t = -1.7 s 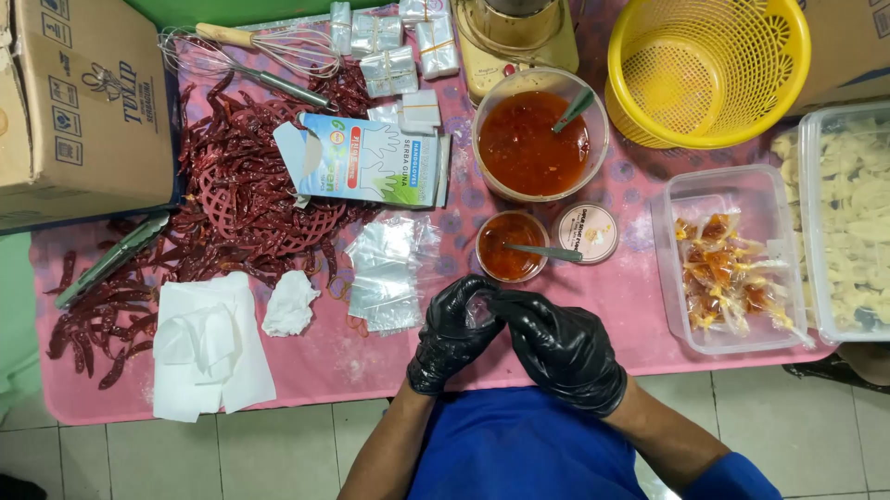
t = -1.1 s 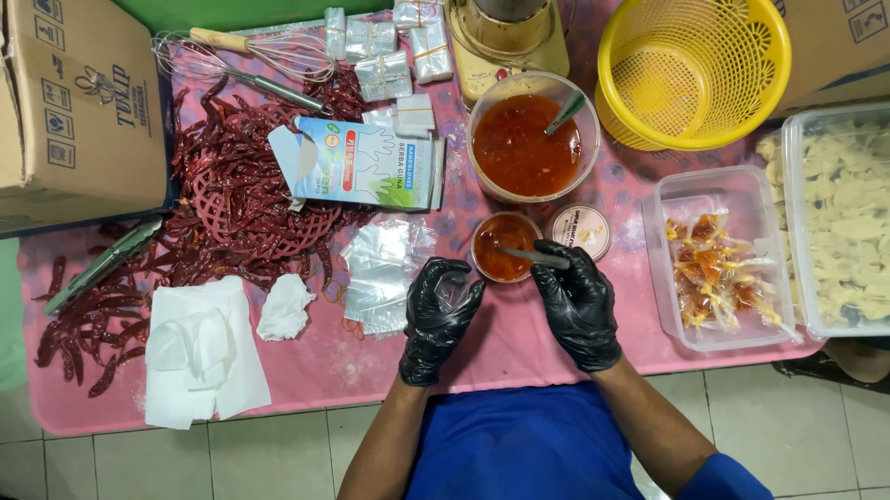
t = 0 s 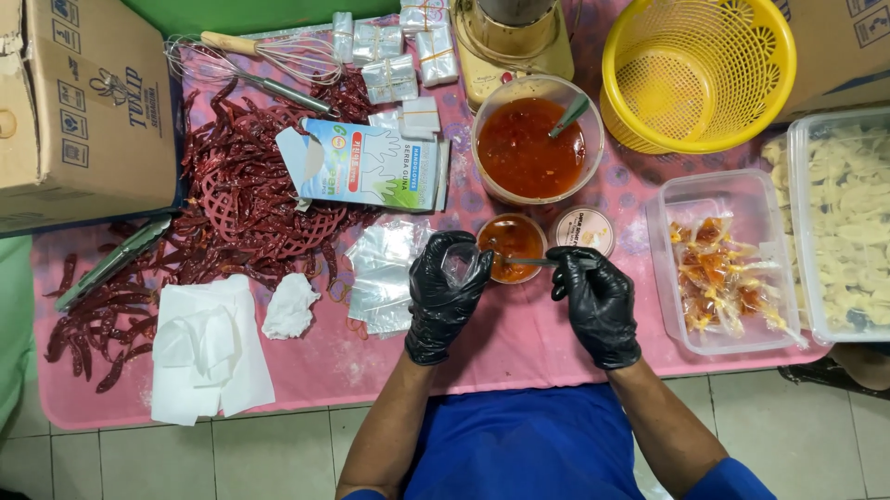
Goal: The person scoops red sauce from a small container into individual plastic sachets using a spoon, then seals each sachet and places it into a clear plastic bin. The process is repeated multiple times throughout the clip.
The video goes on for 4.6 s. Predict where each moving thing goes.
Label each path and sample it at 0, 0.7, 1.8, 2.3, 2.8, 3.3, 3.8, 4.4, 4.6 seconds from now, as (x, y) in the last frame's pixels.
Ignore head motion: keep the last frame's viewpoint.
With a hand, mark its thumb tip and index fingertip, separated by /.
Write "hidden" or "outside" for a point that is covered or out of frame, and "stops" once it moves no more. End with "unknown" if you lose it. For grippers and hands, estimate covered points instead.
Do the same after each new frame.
long metal spoon: (534, 261) (561, 250) (580, 248) (533, 289) (562, 270) (530, 267) (554, 252) (588, 249) (588, 253)
clear plastic sachet: (460, 262) (457, 258) (493, 259) (493, 259) (480, 259) (461, 255) (460, 253) (465, 254) (475, 259)
left hand: (492, 249)/(473, 243) (493, 240)/(476, 237) (520, 246)/(502, 231) (522, 241)/(503, 232) (510, 237)/(493, 230) (487, 231)/(469, 229) (494, 228)/(475, 228) (502, 228)/(486, 231) (501, 231)/(486, 237)
right hand: (569, 251)/(552, 255) (615, 239)/(598, 235) (641, 231)/(626, 230) (559, 306)/(545, 300) (629, 288)/(614, 287) (551, 265)/(540, 270) (602, 245)/(586, 241) (653, 241)/(637, 235) (655, 242)/(638, 241)

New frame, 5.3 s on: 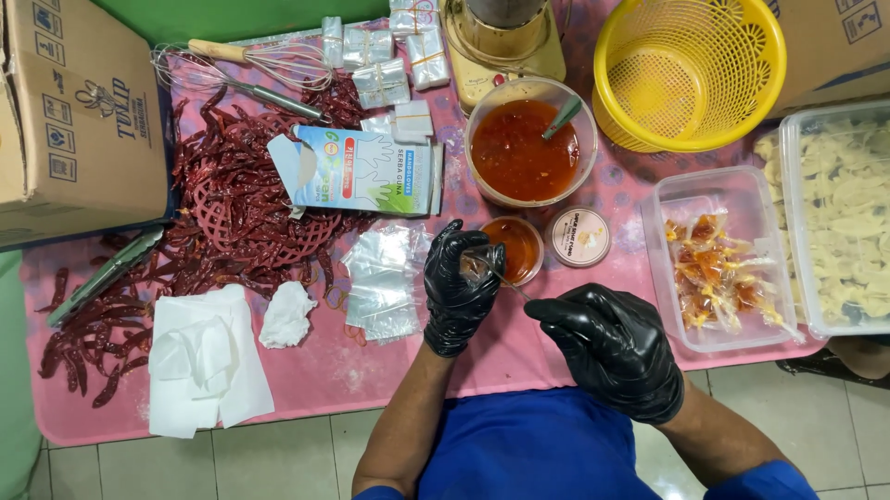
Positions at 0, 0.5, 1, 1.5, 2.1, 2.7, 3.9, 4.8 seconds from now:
long metal spoon: (517, 290) (563, 250) (540, 255) (540, 255) hidden hidden hidden hidden
clear plastic sachet: (476, 265) (450, 261) (452, 272) (497, 263) (515, 274) (517, 270) (501, 273) (497, 255)
left hand: (501, 248)/(488, 239) (477, 243)/(459, 238) (486, 260)/(473, 247) (506, 289)/(483, 241) (504, 278)/(496, 266) (504, 269)/(495, 262) (519, 273)/(504, 244) (517, 267)/(506, 258)
right hand: (547, 313)/(532, 303) (603, 246)/(591, 242) (574, 283)/(598, 244) (503, 285)/(514, 265) (503, 274)/(510, 253) (492, 296)/(495, 246) (500, 257)/(499, 239) (513, 239)/(518, 233)

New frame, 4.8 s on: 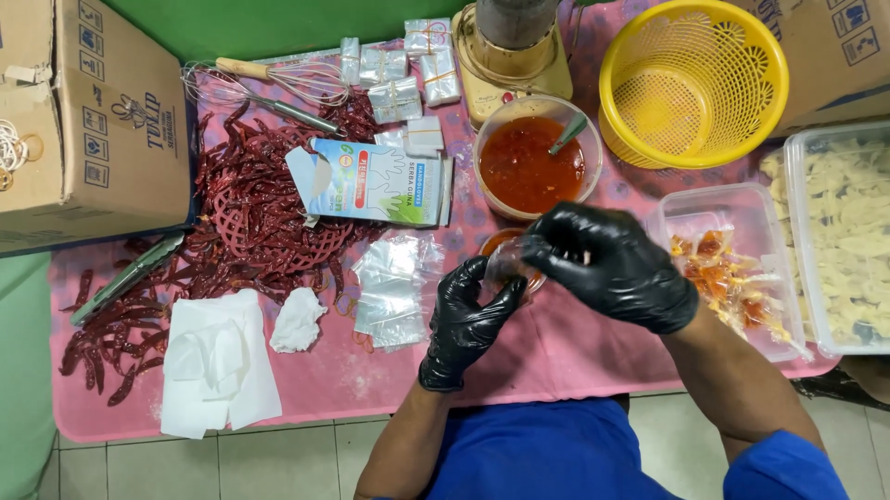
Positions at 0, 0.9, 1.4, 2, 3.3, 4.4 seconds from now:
clear plastic sachet: (506, 262) (502, 267) (511, 264) (521, 260) (495, 280) (520, 286)
left hand: (525, 275)/(515, 266) (522, 268)/(510, 246) (505, 266)/(501, 255) (521, 269)/(517, 250) (501, 286)/(497, 268) (515, 301)/(524, 298)
right hand: (522, 247)/(527, 241) (521, 255)/(522, 261) (530, 243)/(528, 244) (527, 232)/(530, 233) (536, 273)/(535, 277) (548, 262)/(526, 259)

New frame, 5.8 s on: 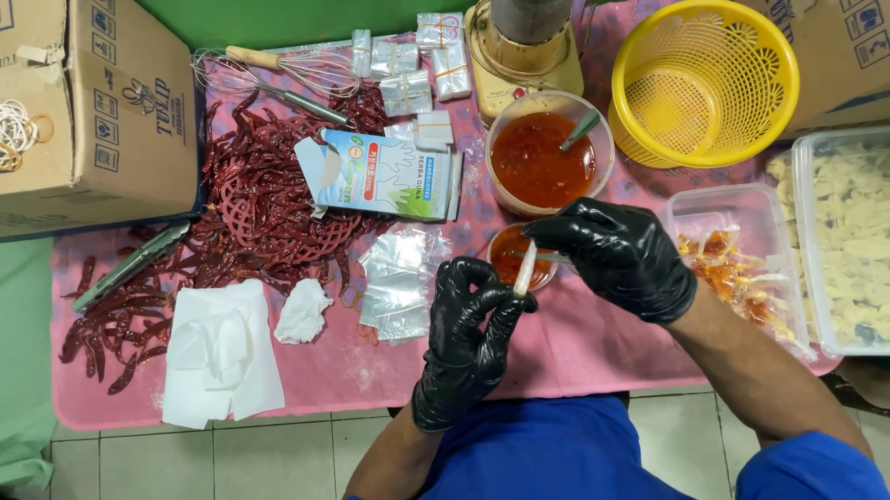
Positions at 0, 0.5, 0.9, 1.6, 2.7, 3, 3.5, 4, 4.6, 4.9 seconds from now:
clear plastic sachet: (526, 269) (508, 251) (506, 263) (507, 272) (523, 308) (520, 314) (510, 314) (505, 306) (505, 295) (503, 292)
left hand: (515, 295)/(516, 295) (510, 255)/(503, 245) (507, 268)/(497, 266) (509, 283)/(507, 285) (531, 314)/(516, 306) (533, 317)/(516, 312) (513, 322)/(514, 316) (517, 313)/(507, 299) (503, 292)/(503, 286) (499, 286)/(497, 284)
right hand: (552, 228)/(532, 236) (523, 275)/(521, 278) (520, 286)/(516, 286) (527, 294)/(523, 296) (527, 294)/(523, 298) (520, 298)/(526, 299) (514, 311)/(521, 298) (519, 295)/(518, 295) (516, 282)/(521, 289) (512, 288)/(516, 291)

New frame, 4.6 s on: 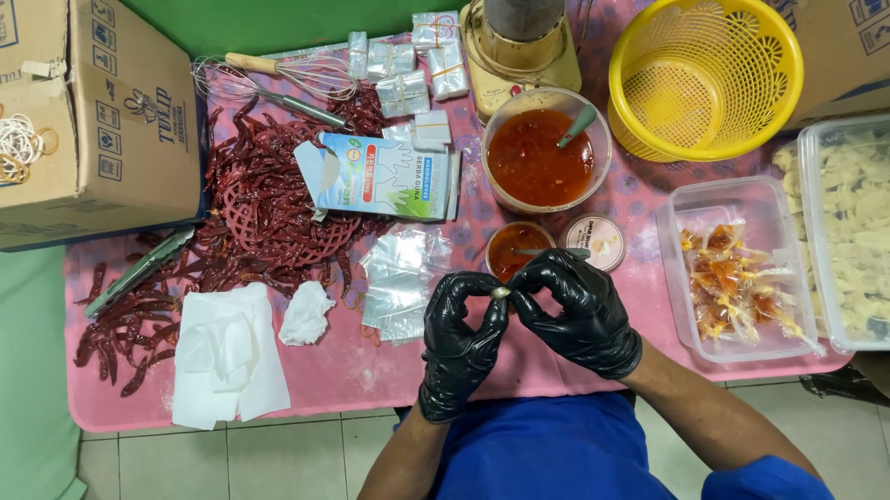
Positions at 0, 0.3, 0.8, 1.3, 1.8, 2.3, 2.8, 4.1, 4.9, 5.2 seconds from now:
clear plastic sachet: (501, 294) (498, 292) (507, 305) (510, 299) (507, 289) (516, 317) (518, 306) (699, 216) stops
clear plastic sachet: hidden hidden hidden hidden hidden hidden hidden (424, 299) (437, 295) (443, 296)
left hand: (499, 291)/(498, 285) (493, 285)/(491, 283) (507, 297)/(498, 290) (508, 293)/(500, 279) (514, 294)/(497, 261) (509, 286)/(502, 277) (517, 291)/(514, 281) (413, 286)/(406, 282) (412, 289)/(413, 281) (433, 284)/(432, 280)
right hand: (511, 281)/(515, 288) (506, 287)/(510, 290) (526, 295)/(519, 288) (518, 281)/(516, 285) (523, 273)/(524, 275) (526, 281)/(524, 280) (533, 280)/(530, 286) (596, 303)/(593, 297) (479, 329)/(509, 262) (451, 326)/(475, 257)

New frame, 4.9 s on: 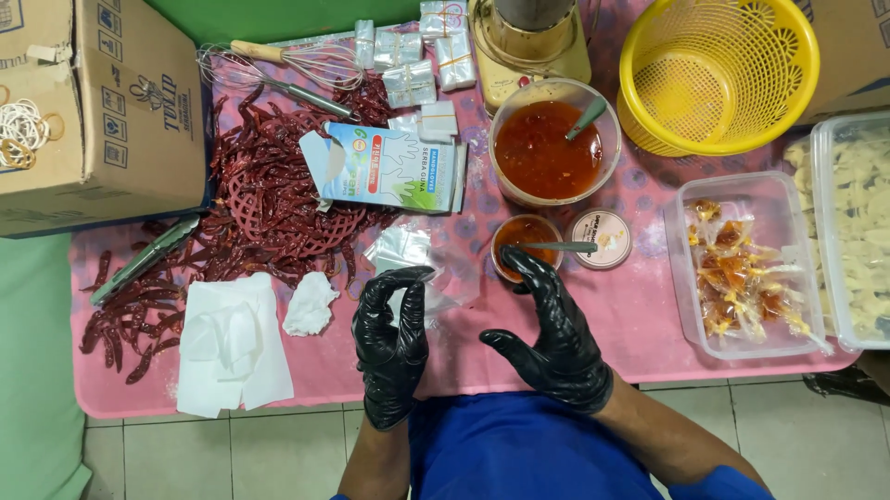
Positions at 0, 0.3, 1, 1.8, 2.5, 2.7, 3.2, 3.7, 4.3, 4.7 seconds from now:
clear plastic sachet: (442, 287) (448, 289) (468, 284) (487, 309) (502, 267) (516, 277) (509, 275) (510, 287) (524, 271) (522, 271)
left hand: (417, 281)/(418, 273) (438, 277)/(437, 273) (454, 284)/(446, 277) (469, 283)/(472, 284) (502, 292)/(477, 246) (513, 284)/(513, 276) (520, 296)/(509, 293) (519, 300)/(493, 281) (506, 295)/(508, 304) (521, 295)/(509, 285)
right hand: (483, 323)/(515, 256) (455, 320)/(481, 250) (494, 297)/(501, 258) (518, 280)/(513, 276) (515, 285)/(521, 291) (510, 300)/(521, 300) (526, 287)/(525, 285) (532, 283)/(537, 279) (538, 297)/(537, 291) (534, 293)/(535, 286)

